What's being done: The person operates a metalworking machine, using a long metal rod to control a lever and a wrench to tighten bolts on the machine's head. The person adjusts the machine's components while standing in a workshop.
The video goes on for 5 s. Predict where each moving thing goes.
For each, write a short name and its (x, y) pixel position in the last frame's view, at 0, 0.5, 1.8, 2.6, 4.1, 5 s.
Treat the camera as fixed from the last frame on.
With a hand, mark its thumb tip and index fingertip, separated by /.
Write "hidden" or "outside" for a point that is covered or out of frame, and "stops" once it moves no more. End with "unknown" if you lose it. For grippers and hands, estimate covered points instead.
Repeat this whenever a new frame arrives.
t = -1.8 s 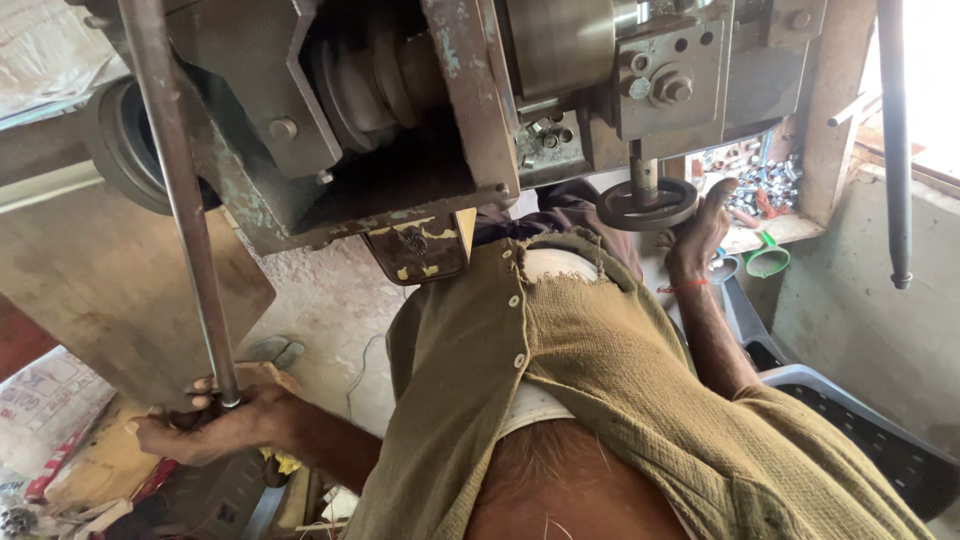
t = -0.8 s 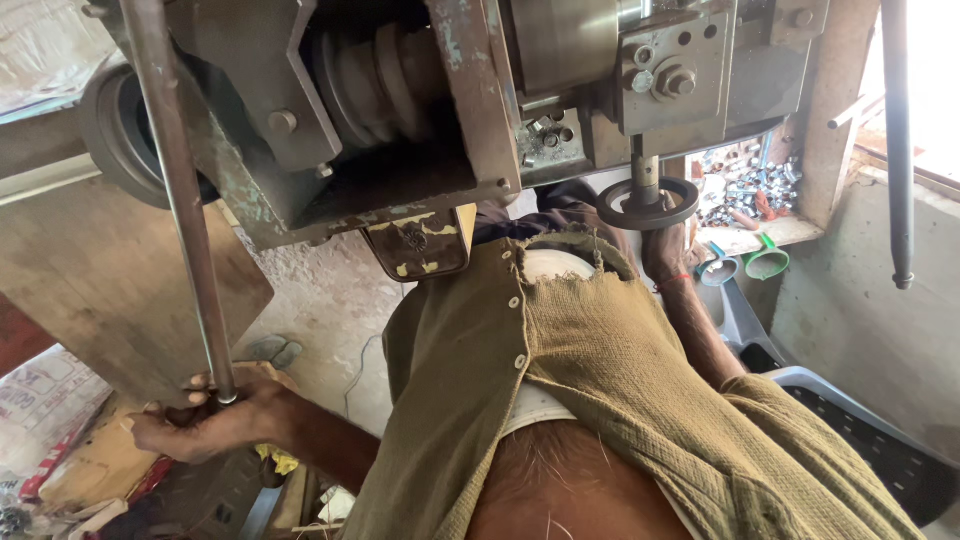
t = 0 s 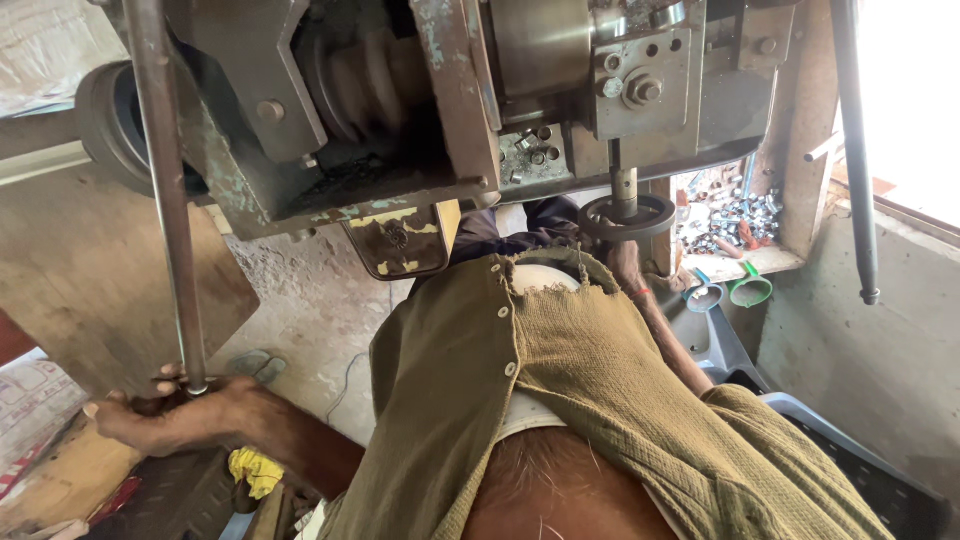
long steel lever with ball end: (168, 180) (172, 184) (218, 194) (324, 124) (231, 205) (196, 124)
left hand: (100, 411)/(123, 397) (97, 409)/(104, 377) (217, 321)/(233, 319) (334, 226)/(312, 194) (225, 196)/(242, 203) (236, 234)/(238, 223)
right hand: (600, 213)/(588, 208) (613, 216)/(602, 217) (591, 193)/(577, 197) (585, 202)/(593, 196) (684, 9)/outside outside

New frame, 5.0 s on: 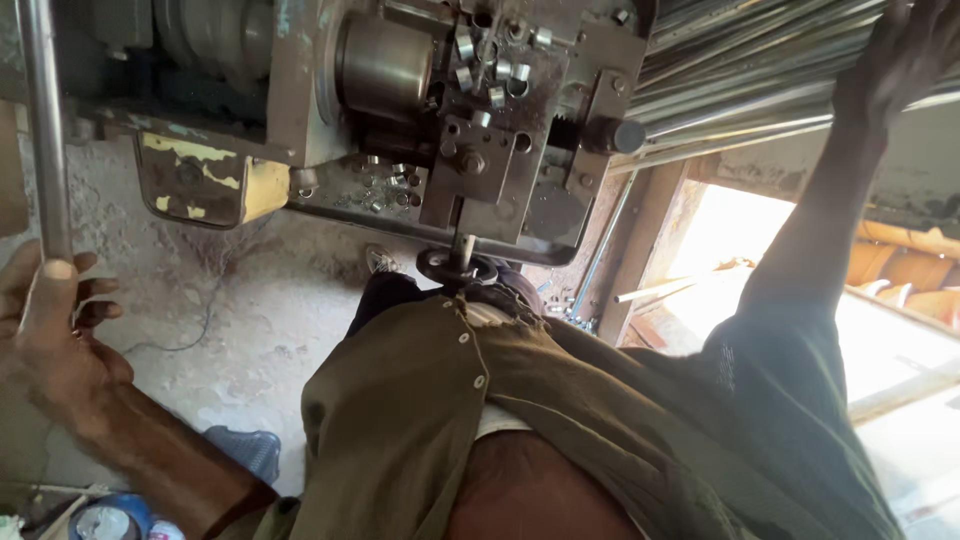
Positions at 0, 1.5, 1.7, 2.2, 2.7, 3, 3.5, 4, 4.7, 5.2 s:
long steel lever with ball end: (45, 120) (65, 263) (46, 261) (37, 271) (28, 282) (22, 289) (35, 282) (43, 285) stops
silver open-ended wrench: hidden hidden hidden hidden hidden hidden hidden (674, 291) (522, 323) (535, 310)
left hand: (51, 265)/(54, 247) (32, 343)/(63, 330) (5, 363)/(40, 352) outside/(26, 369) outside/(5, 371) outside/(28, 361) outside (384, 303)/(392, 302) (466, 293)/(422, 192) (479, 275)/(456, 182)

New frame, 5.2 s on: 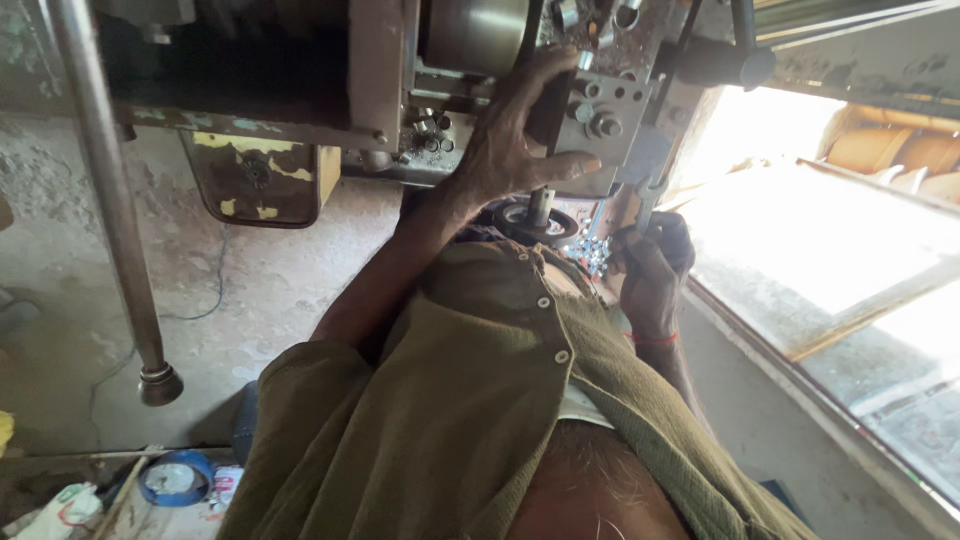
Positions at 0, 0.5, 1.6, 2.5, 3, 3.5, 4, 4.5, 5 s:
silver open-ended wrench: (642, 213) (653, 206) (557, 144) (588, 169) (619, 176) (591, 220) (579, 193) (610, 168) (610, 168)
left hand: (590, 173)/(566, 59) (585, 175)/(565, 63) (585, 110)/(583, 101) (532, 178)/(517, 188) (533, 178)/(525, 152) (533, 148)/(532, 120) (611, 132)/(594, 115) (574, 107)/(561, 122) (573, 109)/(558, 113)
right hand: (637, 236)/(640, 227) (655, 225)/(642, 217) (536, 175)/(524, 150) (566, 196)/(551, 186) (629, 194)/(602, 200) (592, 233)/(589, 243) (582, 198)/(588, 190) (658, 207)/(656, 208) (596, 196)/(597, 193)

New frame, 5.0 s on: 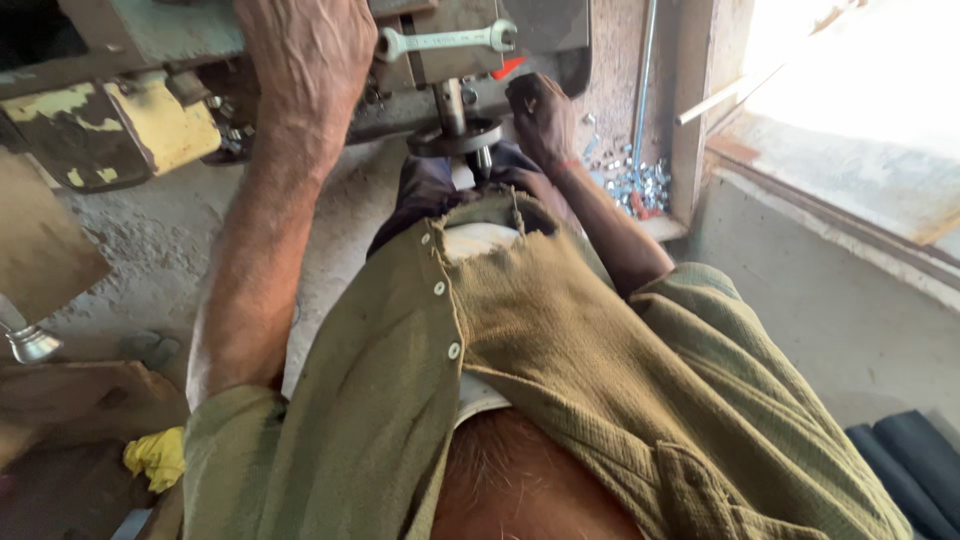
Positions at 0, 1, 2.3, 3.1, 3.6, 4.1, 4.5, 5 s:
silver open-ended wrench: (447, 39) (482, 61) outside (364, 23) (406, 74) (448, 35) stops
right hand: (518, 96)/(519, 92) (509, 90)/(505, 60) (275, 32)/(275, 30) (344, 66)/(335, 57) (430, 73)/(424, 64) (564, 30)/(561, 16) (519, 91)/(517, 87) (451, 68)/(451, 44)

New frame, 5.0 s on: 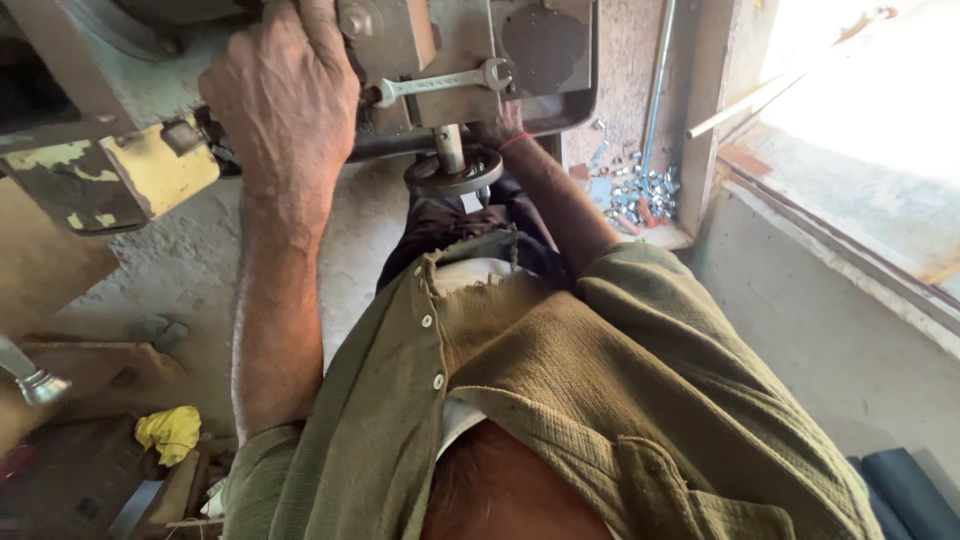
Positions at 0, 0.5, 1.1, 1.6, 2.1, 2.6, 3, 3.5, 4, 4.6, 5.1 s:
L-shaped hex key: hidden hidden (578, 227) (425, 13) outside outside outside outside (367, 34) (359, 3) outside
left hand: outside/(308, 33) outside/(356, 55) outside/(377, 12) (345, 175)/(348, 172) (343, 82)/(290, 20) (377, 5)/outside outside outside (342, 29)/outside (356, 13)/outside (350, 17)/outside
right hand: (457, 99)/(458, 74) (448, 87)/(447, 76) (588, 190)/(586, 176) outside outside outside outside (523, 76)/(511, 43) outside outside outside

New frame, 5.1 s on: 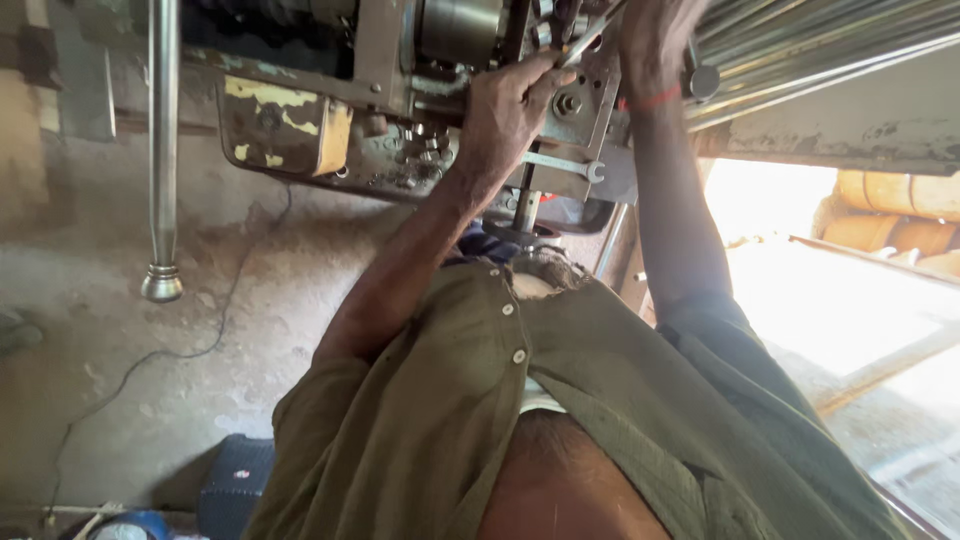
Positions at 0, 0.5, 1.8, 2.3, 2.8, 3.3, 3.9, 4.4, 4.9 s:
L-shaped hex key: (594, 30) hidden (619, 106) stops
thin metal cutting tool bit: hidden hidden hidden (581, 54) (576, 50) (576, 53) (580, 45) (620, 83) (641, 140)
left hand: (558, 69)/(564, 55) (524, 99)/(521, 81) (533, 114)/(532, 118) (544, 117)/(542, 112) (542, 115)/(542, 111) (541, 113)/(538, 106) (537, 116)/(538, 105) (531, 116)/(536, 111) (464, 161)/(464, 125)

